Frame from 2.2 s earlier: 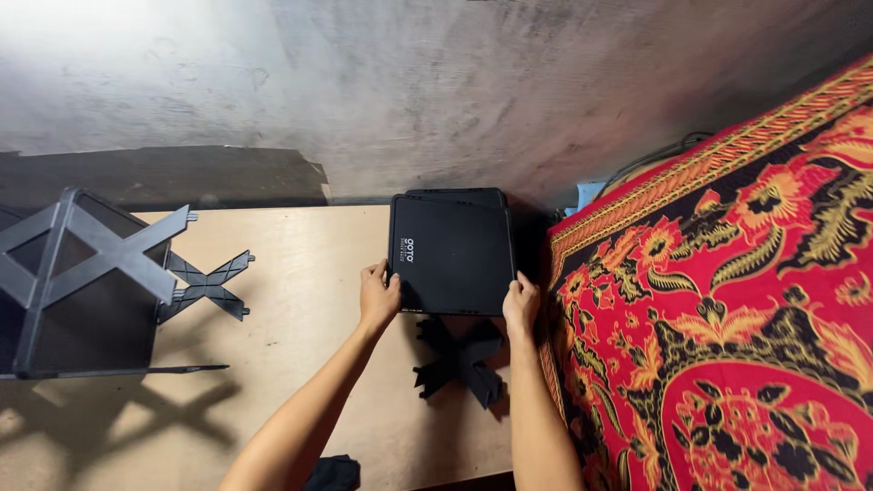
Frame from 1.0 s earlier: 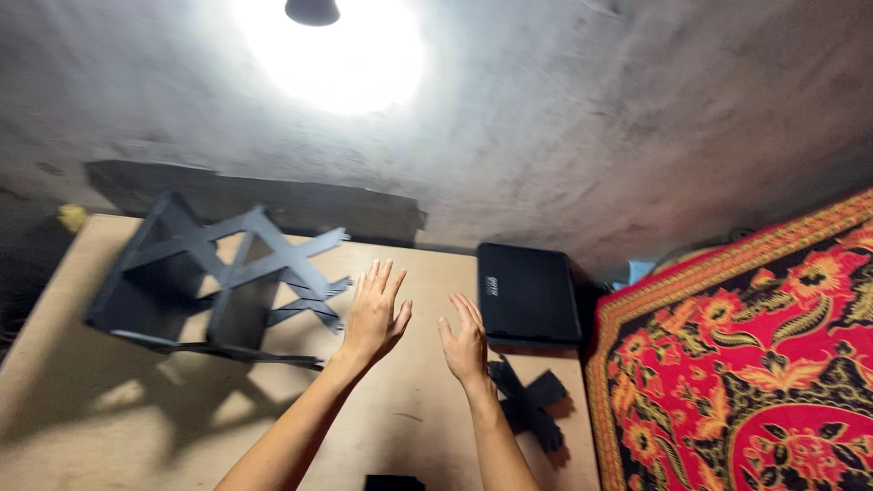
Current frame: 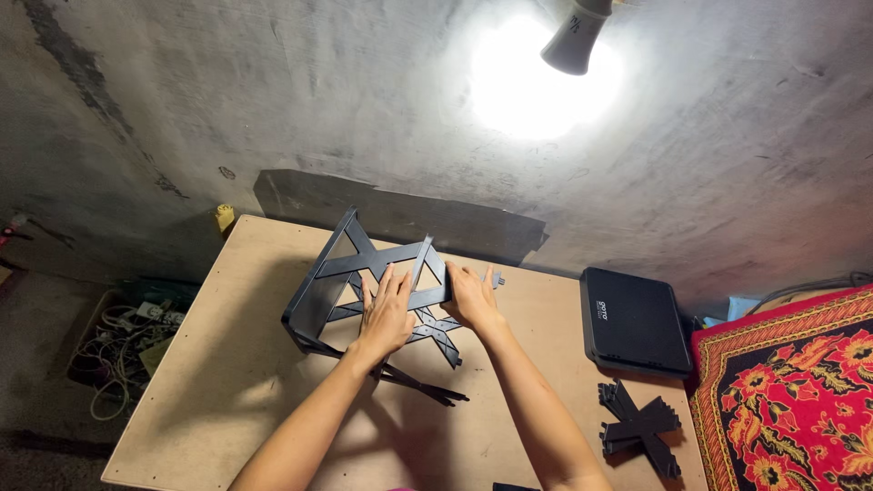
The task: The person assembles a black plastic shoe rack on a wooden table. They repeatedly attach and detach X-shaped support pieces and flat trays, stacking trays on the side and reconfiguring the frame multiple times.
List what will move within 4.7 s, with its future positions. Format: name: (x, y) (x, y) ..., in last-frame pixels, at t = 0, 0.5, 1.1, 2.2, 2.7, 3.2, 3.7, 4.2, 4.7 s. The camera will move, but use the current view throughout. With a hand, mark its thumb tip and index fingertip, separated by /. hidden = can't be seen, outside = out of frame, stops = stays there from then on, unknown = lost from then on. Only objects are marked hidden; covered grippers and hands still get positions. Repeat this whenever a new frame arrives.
black plastic shoe rack frame: (360, 289) (360, 293) (350, 304) (348, 302) (344, 299) (340, 286) stops
black X-shaped support piece: (457, 289) (458, 297) (455, 304) (459, 320) (477, 331) (545, 372) (626, 407) (640, 424) (646, 435)
left hand: (408, 317)/(406, 273) (403, 320)/(407, 272) (424, 283)/(432, 245) (423, 282)/(430, 243) (440, 282)/(439, 266) (511, 380)/(521, 361) (606, 425)/(605, 402) (622, 449)/(617, 409) (561, 387)/(554, 352)
right hand: (444, 306)/(450, 261) (454, 309)/(453, 273) (441, 320)/(449, 268) (436, 333)/(453, 295) (453, 334)/(473, 296) (526, 377)/(547, 336) (635, 442)/(649, 422) (656, 455)/(673, 435) (586, 413)/(595, 383)

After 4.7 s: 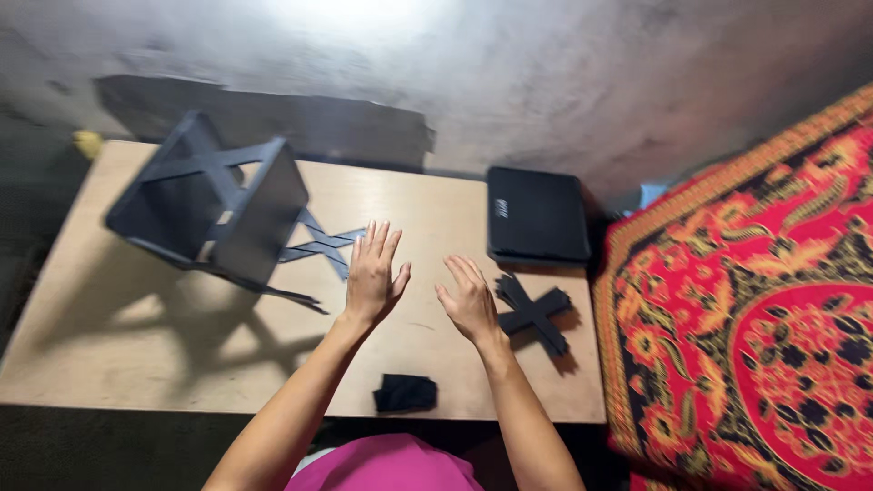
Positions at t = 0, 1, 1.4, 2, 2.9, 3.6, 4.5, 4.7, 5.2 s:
black plastic shoe rack frame: (209, 202) (242, 198) (236, 194) (227, 230) (227, 228) (222, 226) (197, 230) stops
black X-shaped support piece: (273, 292) (288, 271) (283, 241) (293, 229) (298, 227) (322, 240) (443, 274) (498, 279) (529, 300)
left hand: (407, 265)/(396, 231) (207, 228)/(212, 210) (216, 230)/(213, 196) (233, 197)/(235, 172) (257, 209)/(255, 166) (253, 218)/(259, 174) (408, 285)/(413, 270) (464, 293)/(469, 273) (505, 322)/(503, 296)
right hand: (439, 288)/(448, 260) (274, 262)/(272, 262) (267, 235)/(268, 227) (271, 215)/(274, 198) (293, 239)/(287, 198) (318, 250)/(312, 217) (431, 288)/(457, 243) (497, 307)/(525, 279) (542, 325)/(555, 304)

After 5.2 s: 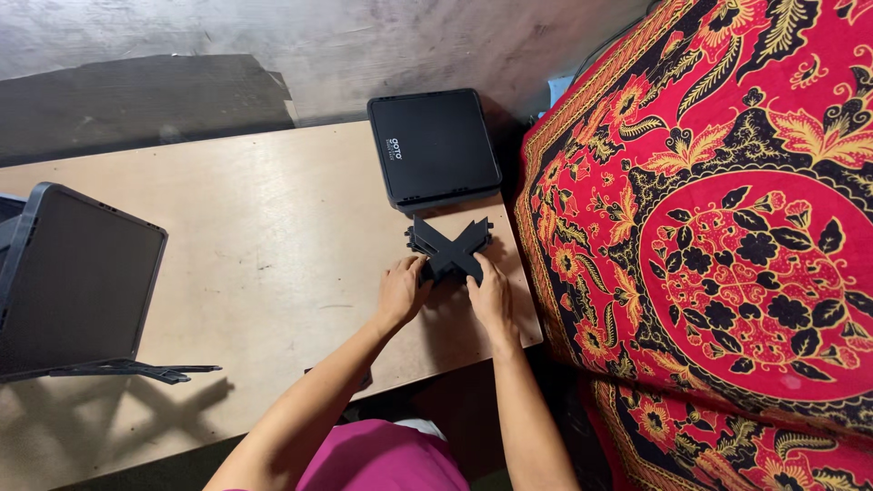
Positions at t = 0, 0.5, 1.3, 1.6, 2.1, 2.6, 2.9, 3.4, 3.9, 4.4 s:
black plastic shoe rack frame: (65, 284) (65, 284) (69, 256) (38, 230) (22, 269) (7, 279) (7, 279) outside outside outside
black X-shaped support piece: (143, 370) (143, 370) (137, 351) (117, 311) (89, 313) (84, 286) (112, 277) (106, 279) (145, 264) (191, 275)
left hand: (430, 282)/(423, 254) (328, 255)/(309, 218) outside outside (12, 291)/outside (13, 270)/outside (56, 271)/(29, 211) (52, 266)/(22, 207) (46, 274)/(16, 213) (151, 305)/(151, 272)
right hand: (469, 275)/(479, 249) (376, 267)/(383, 232) (99, 347)/(97, 332) (68, 297)/(84, 287) (42, 275)/(59, 275) (76, 313)/(75, 230) (124, 298)/(99, 243) (117, 292)/(98, 245) (151, 276)/(128, 230) (200, 278)/(204, 220)

